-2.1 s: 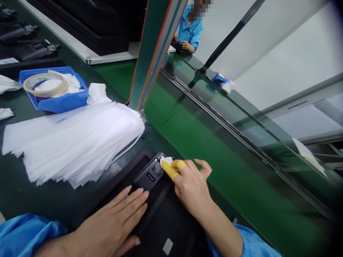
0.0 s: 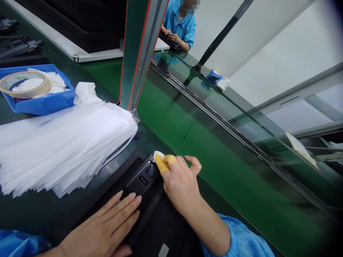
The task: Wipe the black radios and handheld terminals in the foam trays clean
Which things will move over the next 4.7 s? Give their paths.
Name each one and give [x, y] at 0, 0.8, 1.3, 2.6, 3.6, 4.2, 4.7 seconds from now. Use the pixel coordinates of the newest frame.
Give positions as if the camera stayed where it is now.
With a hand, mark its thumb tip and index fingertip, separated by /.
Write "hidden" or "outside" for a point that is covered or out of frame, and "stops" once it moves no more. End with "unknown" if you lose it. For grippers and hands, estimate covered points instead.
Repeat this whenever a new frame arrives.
small white wiping cloth: [159, 156] [158, 156] [176, 164] [163, 158] [154, 155] [169, 166] [158, 156]
left hand: [124, 239]/[143, 215] [123, 241]/[143, 216] [124, 240]/[143, 215] [122, 239]/[143, 217] [122, 241]/[142, 219] [122, 243]/[141, 222] [124, 242]/[141, 219]
right hand: [167, 167]/[158, 164] [167, 168]/[160, 171] [186, 177]/[178, 183] [173, 169]/[165, 172] [163, 164]/[156, 163] [182, 179]/[174, 184] [169, 168]/[162, 176]

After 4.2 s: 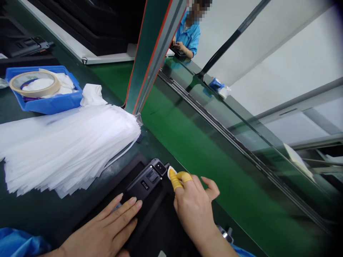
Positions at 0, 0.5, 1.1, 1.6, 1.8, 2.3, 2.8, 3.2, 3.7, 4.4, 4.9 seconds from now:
small white wiping cloth: [171, 171] [161, 161] [166, 166] [162, 167] [166, 171] [168, 167] [166, 170] [174, 166] [169, 171] [166, 186] [149, 184]
left hand: [122, 247]/[141, 227] [123, 246]/[141, 224] [137, 251]/[141, 224] [136, 253]/[141, 225] [137, 251]/[142, 224] [139, 251]/[142, 223] [136, 252]/[141, 224] [138, 251]/[141, 224] [140, 250]/[142, 225] [137, 253]/[140, 225] [135, 256]/[139, 226]
right hand: [184, 185]/[175, 190] [172, 174]/[164, 181] [179, 180]/[170, 182] [172, 181]/[166, 190] [177, 187]/[171, 197] [181, 182]/[171, 183] [175, 184]/[170, 194] [184, 180]/[175, 181] [177, 188]/[167, 190] [179, 207]/[165, 201] [154, 204]/[147, 208]

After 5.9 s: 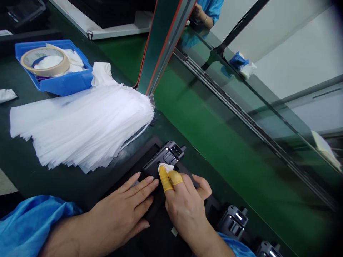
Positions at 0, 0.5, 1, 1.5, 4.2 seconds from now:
small white wiping cloth: [166, 168] [162, 161] [186, 175] [191, 159] outside
black handheld radio: [162, 161] [162, 161] [162, 161] [162, 161] [209, 187]
left hand: [152, 222]/[155, 199] [152, 222]/[157, 198] [153, 220]/[155, 200] [148, 216]/[156, 199] [191, 195]/[175, 171]
right hand: [173, 187]/[162, 186] [169, 180]/[161, 183] [195, 194]/[185, 196] [202, 177]/[191, 175] outside

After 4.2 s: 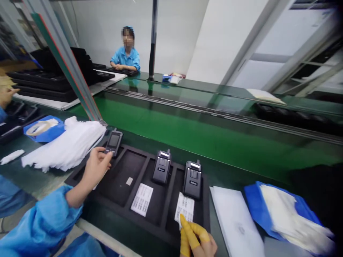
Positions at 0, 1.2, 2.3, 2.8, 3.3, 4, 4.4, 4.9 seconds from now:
small white wiping cloth: [181, 220] [195, 219] [220, 237] [225, 240] [237, 249] [223, 184] [197, 162] [194, 168]
black handheld radio: [162, 167] [165, 159] stops
black handheld radio: [192, 179] [192, 179] [194, 176] [191, 168] [196, 172] stops
left hand: [115, 152]/[110, 148] [156, 164]/[165, 166] [202, 206]/[199, 174] [194, 179]/[186, 169] [185, 175]/[197, 180] [187, 194]/[191, 194] [184, 205]/[190, 198] [183, 210]/[189, 205]
right hand: [181, 230]/[182, 221] [194, 232]/[196, 223] [221, 252]/[226, 241] [229, 256]/[231, 244] outside/[246, 254] [234, 200]/[223, 184] [207, 170]/[197, 162] [204, 178]/[194, 175]

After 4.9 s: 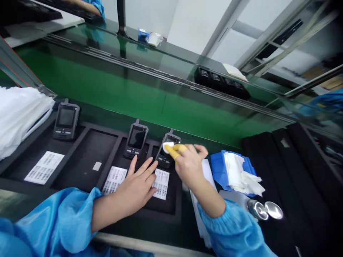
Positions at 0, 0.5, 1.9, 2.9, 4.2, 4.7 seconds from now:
small white wiping cloth: [168, 146] [164, 161] [161, 164] [137, 134] [130, 152] [136, 154]
left hand: [156, 189]/[162, 184] [156, 190]/[161, 183] [143, 185]/[146, 184] [125, 183]/[125, 175] stops
right hand: [177, 155]/[167, 153] [174, 164]/[166, 165] [172, 167]/[164, 167] [144, 144]/[140, 148] [138, 157]/[132, 160] [145, 160]/[140, 164]

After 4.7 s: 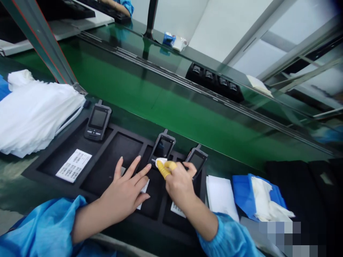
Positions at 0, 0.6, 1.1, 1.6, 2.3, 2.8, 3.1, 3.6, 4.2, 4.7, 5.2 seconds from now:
small white wiping cloth: [161, 162] [156, 162] [125, 132] [101, 130] [90, 125] [103, 133] [101, 116] [91, 131] [95, 135] [96, 127] [102, 129]
left hand: [150, 192]/[151, 180] [147, 191]/[147, 184] [84, 167]/[88, 164] [92, 166]/[92, 157] [92, 165]/[92, 158] [91, 165]/[93, 158] [92, 165]/[93, 158] [65, 162]/[70, 162] [62, 162]/[70, 161] [74, 161]/[86, 160] [80, 163]/[91, 159]
right hand: [171, 171]/[164, 173] [163, 171]/[157, 173] [137, 143]/[128, 143] [108, 135]/[102, 136] [98, 130]/[95, 133] [109, 140]/[104, 142] [108, 126]/[101, 125] [98, 138]/[91, 137] [103, 141]/[94, 140] [102, 138]/[93, 136] [109, 137]/[103, 137]

